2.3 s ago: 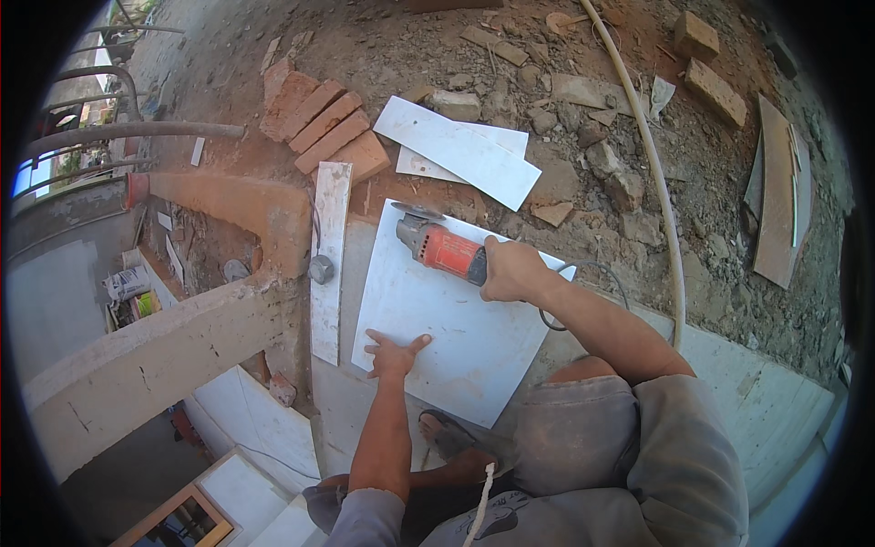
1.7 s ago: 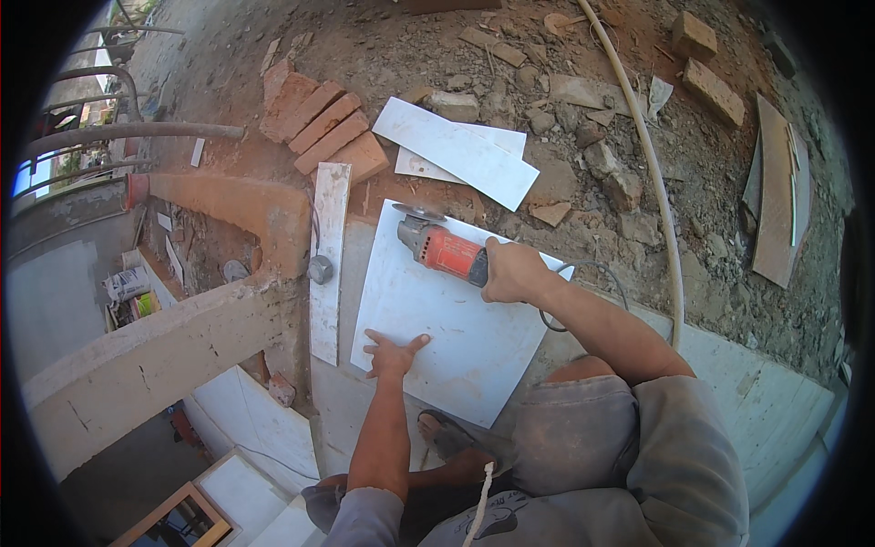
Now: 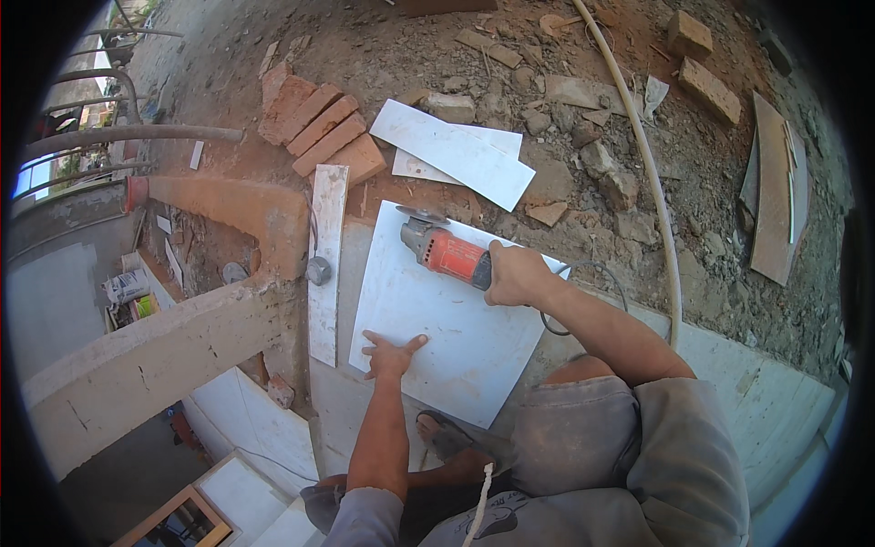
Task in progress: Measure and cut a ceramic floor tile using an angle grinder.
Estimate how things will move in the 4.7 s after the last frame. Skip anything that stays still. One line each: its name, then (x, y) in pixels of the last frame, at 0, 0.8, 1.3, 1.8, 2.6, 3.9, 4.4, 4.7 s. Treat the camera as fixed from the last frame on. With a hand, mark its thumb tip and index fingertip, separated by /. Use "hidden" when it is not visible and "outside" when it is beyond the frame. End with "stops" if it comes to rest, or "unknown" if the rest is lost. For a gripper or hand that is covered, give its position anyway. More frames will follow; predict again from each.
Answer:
left hand: (426, 341)/(361, 335) (426, 340)/(361, 334) (425, 340)/(359, 335) (426, 340)/(360, 335) (425, 340)/(361, 334) (490, 361)/(419, 337) (490, 361)/(420, 337) unknown

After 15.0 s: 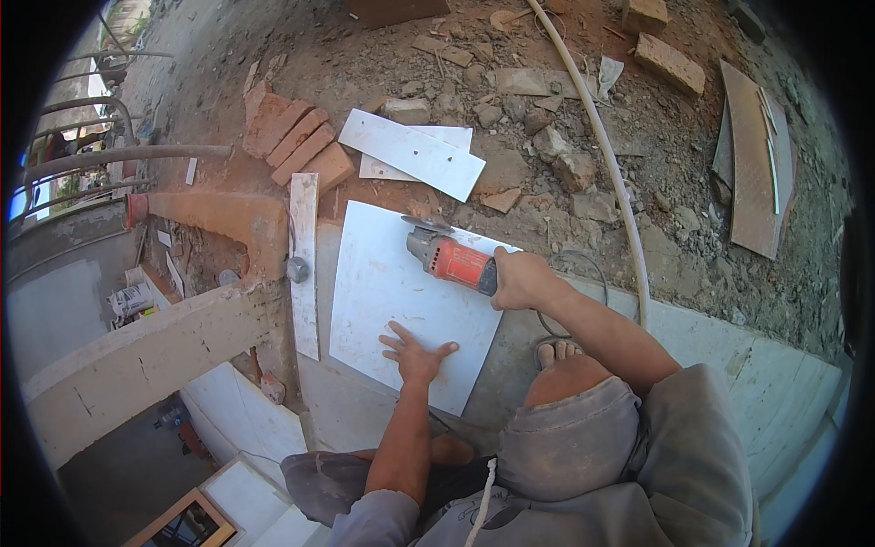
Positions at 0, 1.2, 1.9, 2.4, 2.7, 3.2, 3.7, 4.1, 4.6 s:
red angle grinder: (458, 263) (463, 265) (465, 265) (468, 265) (469, 266) (471, 267) stops
right hand: (505, 299)/(509, 267) (507, 301)/(513, 266) (512, 300)/(516, 268) (515, 301)/(518, 269) (516, 301)/(519, 269) (517, 303)/(521, 269) (518, 304)/(523, 271) stops

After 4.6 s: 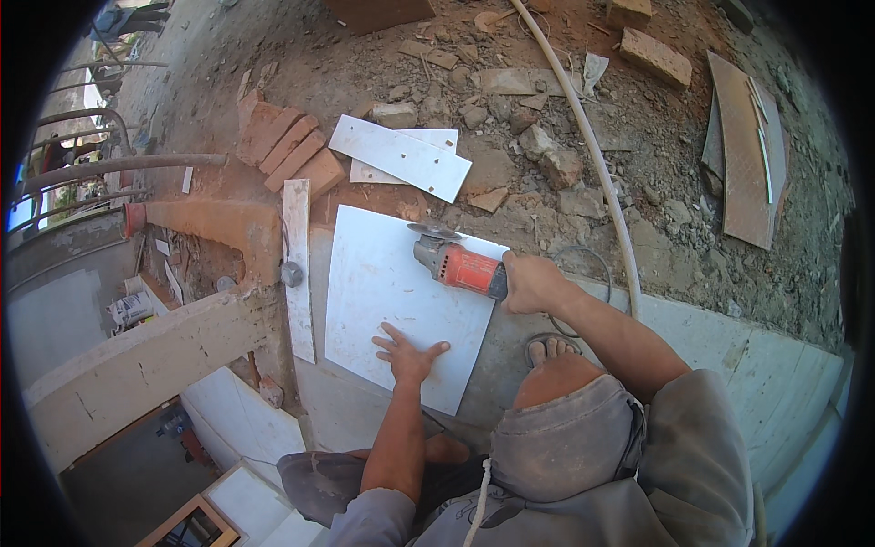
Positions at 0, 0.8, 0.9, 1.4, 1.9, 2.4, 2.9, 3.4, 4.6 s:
red angle grinder: (466, 268) (469, 268) (469, 269) (471, 270) (474, 269) (475, 272) (476, 271) (479, 272) (486, 274)
right hand: (510, 301)/(516, 270) (514, 300)/(519, 269) (514, 300)/(520, 269) (515, 304)/(521, 269) (519, 301)/(522, 267) (523, 300)/(523, 269) (521, 303)/(525, 271) (524, 304)/(529, 273) (533, 304)/(534, 275)

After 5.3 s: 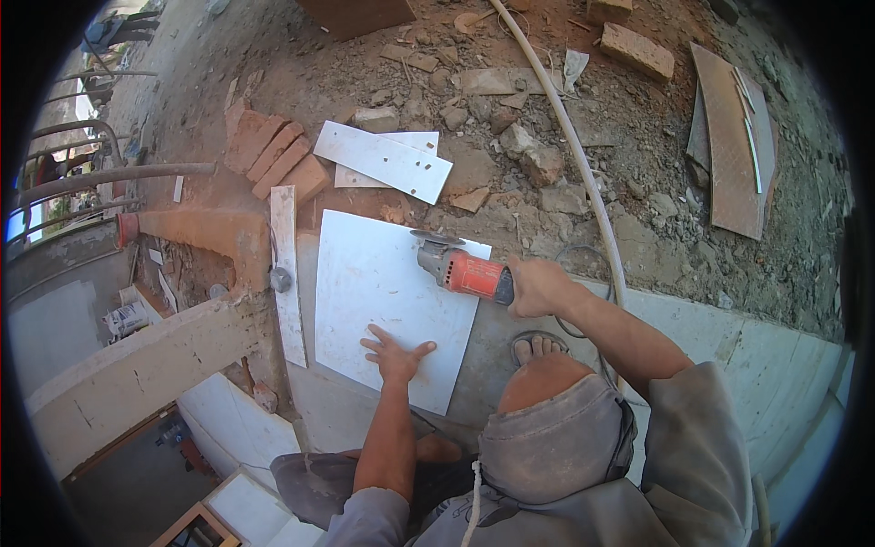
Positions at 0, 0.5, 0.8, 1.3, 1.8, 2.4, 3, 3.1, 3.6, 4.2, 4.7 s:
red angle grinder: (472, 273) (476, 274) (478, 274) (479, 276) (482, 277) (483, 277) (489, 278) (488, 278) (490, 278) (494, 279) (497, 279)
right hand: (518, 306)/(521, 272) (520, 307)/(521, 271) (522, 308)/(524, 273) (527, 306)/(526, 275) (530, 306)/(530, 274) (527, 310)/(531, 276) (534, 310)/(535, 276) stops

